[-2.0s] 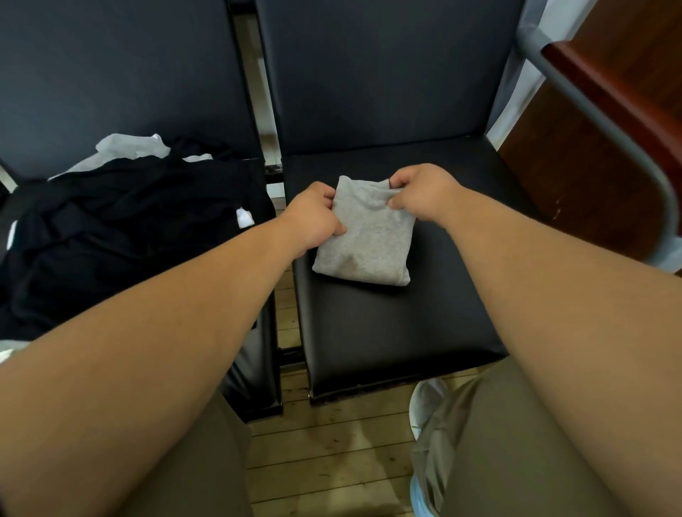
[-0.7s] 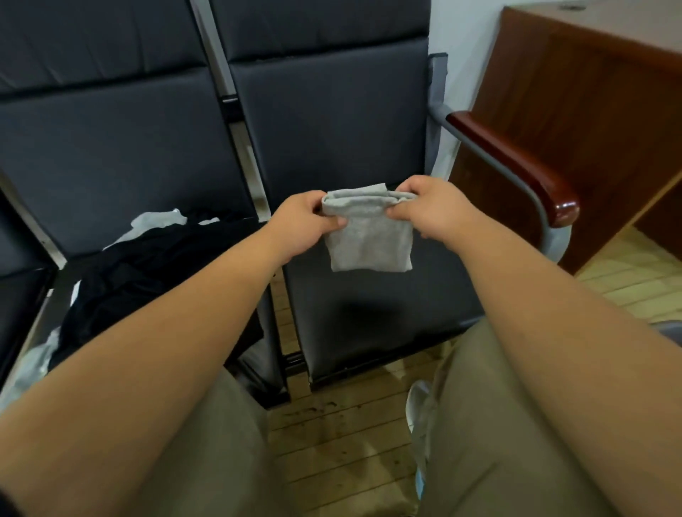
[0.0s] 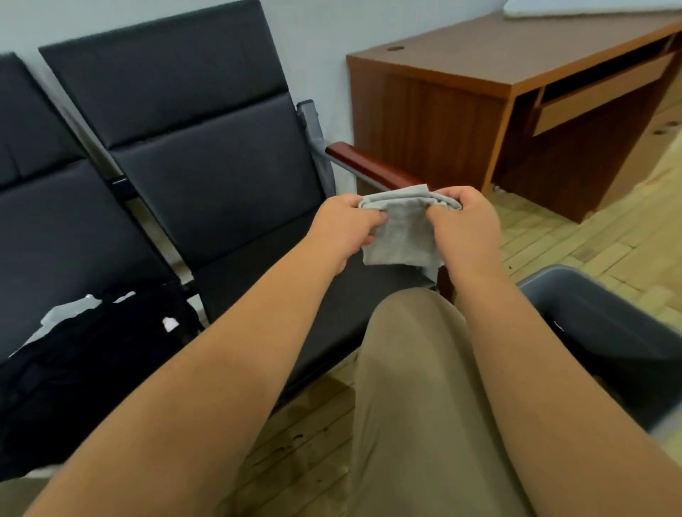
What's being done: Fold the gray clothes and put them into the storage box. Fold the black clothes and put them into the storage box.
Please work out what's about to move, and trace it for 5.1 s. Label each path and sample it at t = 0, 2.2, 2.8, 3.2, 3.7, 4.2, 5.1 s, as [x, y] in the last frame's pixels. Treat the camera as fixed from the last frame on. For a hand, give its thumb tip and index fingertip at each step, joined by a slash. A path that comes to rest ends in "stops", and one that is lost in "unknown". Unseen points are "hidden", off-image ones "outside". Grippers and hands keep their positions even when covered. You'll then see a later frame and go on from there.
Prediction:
folded gray garment: [405, 227] [529, 327] [529, 327] hidden hidden hidden hidden
black tank top: [85, 362] [85, 362] [85, 362] [85, 362] [99, 367] [108, 391] [144, 377]
left hand: [384, 216]/[382, 213] [493, 241]/[492, 239] [223, 251]/[237, 251] [119, 353]/[124, 349] [96, 389]/[112, 370] [88, 332]/[96, 326] [168, 336]/[150, 293]
right hand: [437, 203]/[433, 192] [522, 236]/[516, 236] [255, 227]/[249, 234] [156, 300]/[158, 310] [138, 366]/[156, 367] [123, 358]/[123, 325] [148, 265]/[148, 268]

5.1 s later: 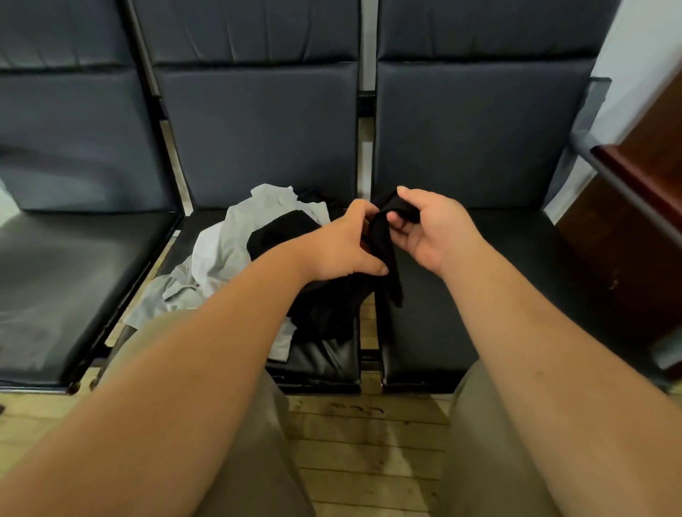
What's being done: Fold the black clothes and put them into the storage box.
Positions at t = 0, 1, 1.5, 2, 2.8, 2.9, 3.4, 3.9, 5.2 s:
black tank top: [336, 293] [350, 268] [347, 281] [344, 281] [333, 245] [349, 267] [410, 358] [427, 354] [458, 327]
left hand: [386, 273]/[381, 221] [381, 193]/[381, 207] [394, 245]/[399, 196] [388, 216]/[387, 217] [290, 156]/[300, 169] [319, 196]/[308, 217] [405, 367]/[392, 383] [462, 295]/[429, 298] [404, 236]/[405, 233]
right hand: [397, 194]/[396, 196] [396, 233]/[393, 234] [403, 213]/[398, 211] [419, 185]/[388, 219] [391, 243]/[384, 243] [421, 227]/[413, 225] [459, 326]/[486, 324] [493, 300]/[509, 295] [544, 328]/[550, 327]

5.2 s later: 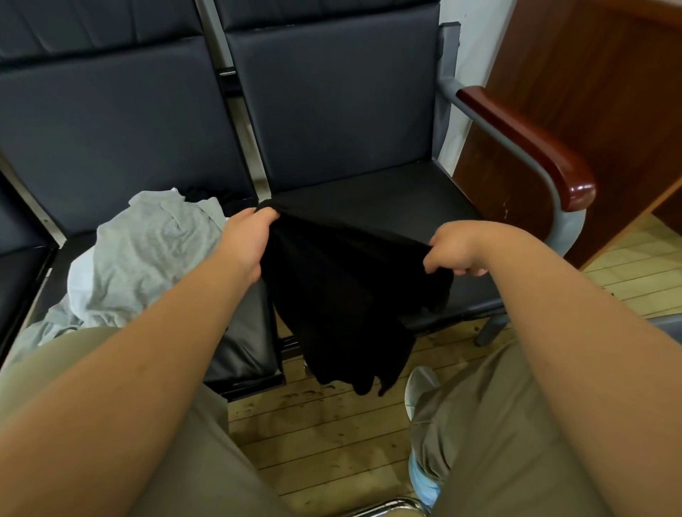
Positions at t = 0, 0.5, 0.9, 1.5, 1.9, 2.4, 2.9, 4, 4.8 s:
black tank top: [346, 293] [355, 277] [387, 283] [375, 283] [394, 283] [396, 250] [382, 273] [382, 281] [378, 269]
left hand: [283, 215]/[287, 212] [274, 226]/[275, 218] [324, 258]/[332, 257] [297, 226]/[304, 235] [286, 210]/[297, 218] [263, 167]/[264, 167] [269, 206]/[264, 208] [332, 226]/[308, 209] [322, 213]/[299, 198]
right hand: [431, 272]/[438, 269] [450, 184]/[438, 182] [451, 188]/[472, 210] [538, 198]/[529, 186] [559, 157]/[553, 136] [512, 90]/[509, 73] [441, 169]/[436, 163] [403, 216]/[419, 192] [399, 194]/[415, 181]

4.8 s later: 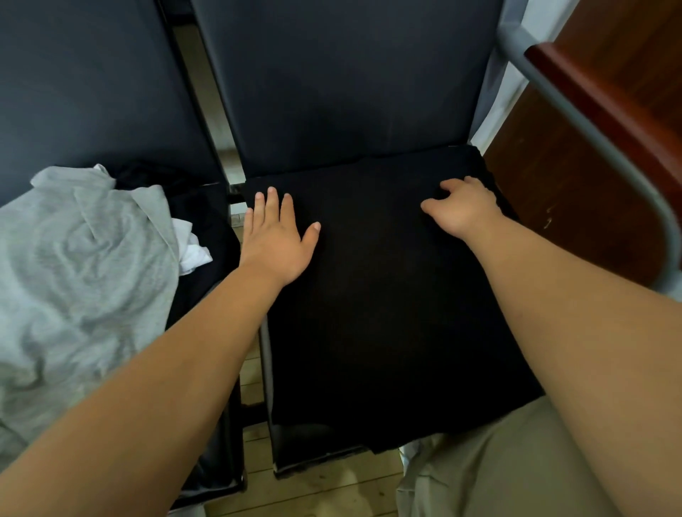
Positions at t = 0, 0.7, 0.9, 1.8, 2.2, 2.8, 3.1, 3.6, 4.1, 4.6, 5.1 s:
black tank top: [384, 293] [395, 294] [395, 294] [395, 294] [395, 294] [401, 322] [388, 285] [399, 257] [381, 248] stops
left hand: [315, 222]/[283, 194] [370, 352]/[338, 297] [372, 357]/[328, 302] [407, 486]/[387, 455] [422, 498]/[401, 475] outside/[400, 498] [418, 391]/[396, 378] [360, 222]/[363, 224] [327, 186]/[319, 193] [311, 267]/[308, 256] [294, 298]/[278, 275]
right hand: [424, 201]/[447, 180] [448, 314]/[476, 274] [462, 329]/[486, 282] [509, 442]/[524, 417] [501, 452]/[523, 418] [548, 446]/[542, 433] [521, 313]/[538, 307] [486, 187]/[492, 190] [452, 155]/[446, 179] [423, 217]/[415, 221] [382, 246]/[384, 240]

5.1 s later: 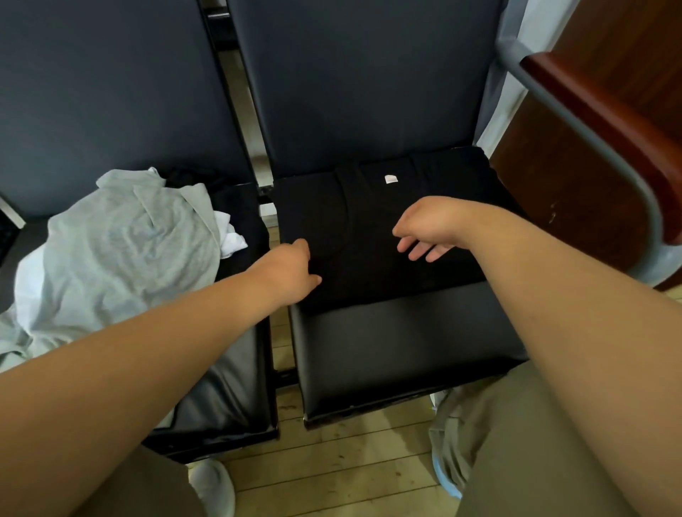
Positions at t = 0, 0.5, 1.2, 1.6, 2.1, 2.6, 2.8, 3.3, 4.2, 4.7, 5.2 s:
black tank top: [382, 232] [382, 232] [396, 226] [399, 241] [386, 282] [383, 293] [371, 298] [374, 286] [430, 276] [406, 286] [401, 286]
left hand: [319, 276]/[304, 257] [362, 291]/[373, 260] [361, 294]/[372, 268] [348, 306]/[339, 302] [307, 318]/[298, 326] [320, 355]/[291, 361] [307, 358]/[290, 370] [301, 344]/[289, 351] [393, 311]/[387, 286] [330, 312]/[332, 291] [386, 347]/[373, 310]
right hand: [396, 230]/[397, 226] [486, 219]/[495, 219] [478, 222]/[490, 215] [432, 273]/[445, 257] [385, 252]/[399, 250] [279, 240]/[299, 242] [273, 259]/[293, 214] [287, 201]/[282, 195] [397, 198]/[404, 196] [384, 227]/[387, 223] [368, 219]/[369, 223]

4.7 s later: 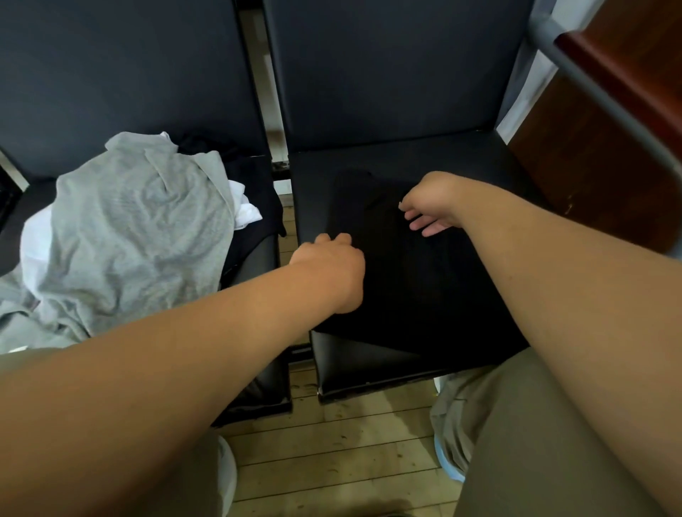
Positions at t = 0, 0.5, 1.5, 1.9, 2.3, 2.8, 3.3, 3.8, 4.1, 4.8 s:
black tank top: [424, 267] [417, 268] [419, 266] [397, 245] [394, 248] [376, 231] [347, 234] [347, 241] [376, 255] [385, 239]
left hand: [349, 287]/[350, 267] [406, 325]/[393, 287] [387, 313]/[391, 259] [431, 331]/[440, 302] [454, 342]/[457, 333] [359, 263]/[356, 259] [274, 264]/[269, 263] [306, 262]/[293, 258] [360, 275]/[339, 269] [332, 230]/[366, 210]
right hand: [405, 205]/[407, 203] [388, 197]/[389, 201] [486, 209]/[492, 203] [494, 230]/[509, 210] [486, 197]/[491, 196] [437, 143]/[432, 141] [376, 151]/[376, 143] [358, 226]/[354, 230] [395, 252]/[382, 253] [414, 232]/[416, 234]

